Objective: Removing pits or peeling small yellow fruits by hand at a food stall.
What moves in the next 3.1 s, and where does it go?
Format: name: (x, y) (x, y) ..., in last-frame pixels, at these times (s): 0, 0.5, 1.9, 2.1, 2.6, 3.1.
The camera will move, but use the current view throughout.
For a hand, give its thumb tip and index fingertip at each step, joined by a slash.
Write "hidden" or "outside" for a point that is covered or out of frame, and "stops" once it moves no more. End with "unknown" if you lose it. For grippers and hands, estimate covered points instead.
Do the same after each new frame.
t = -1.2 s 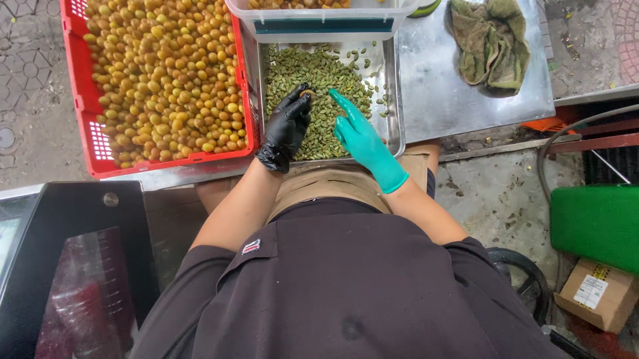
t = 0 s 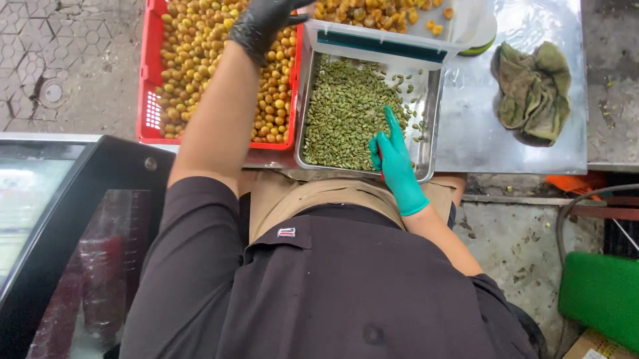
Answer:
red-handled paring knife: (380, 155) (378, 154) (370, 132) (370, 132) (370, 133) (383, 139)
left hand: outside (218, 69)/(211, 59) (351, 106)/(357, 90) (351, 106)/(357, 91) (354, 109)/(360, 94) (348, 109)/(355, 105)
right hand: (380, 137)/(388, 110) (378, 138)/(384, 115) (372, 126)/(365, 94) (373, 127)/(366, 96) (371, 124)/(368, 97) (384, 132)/(386, 101)

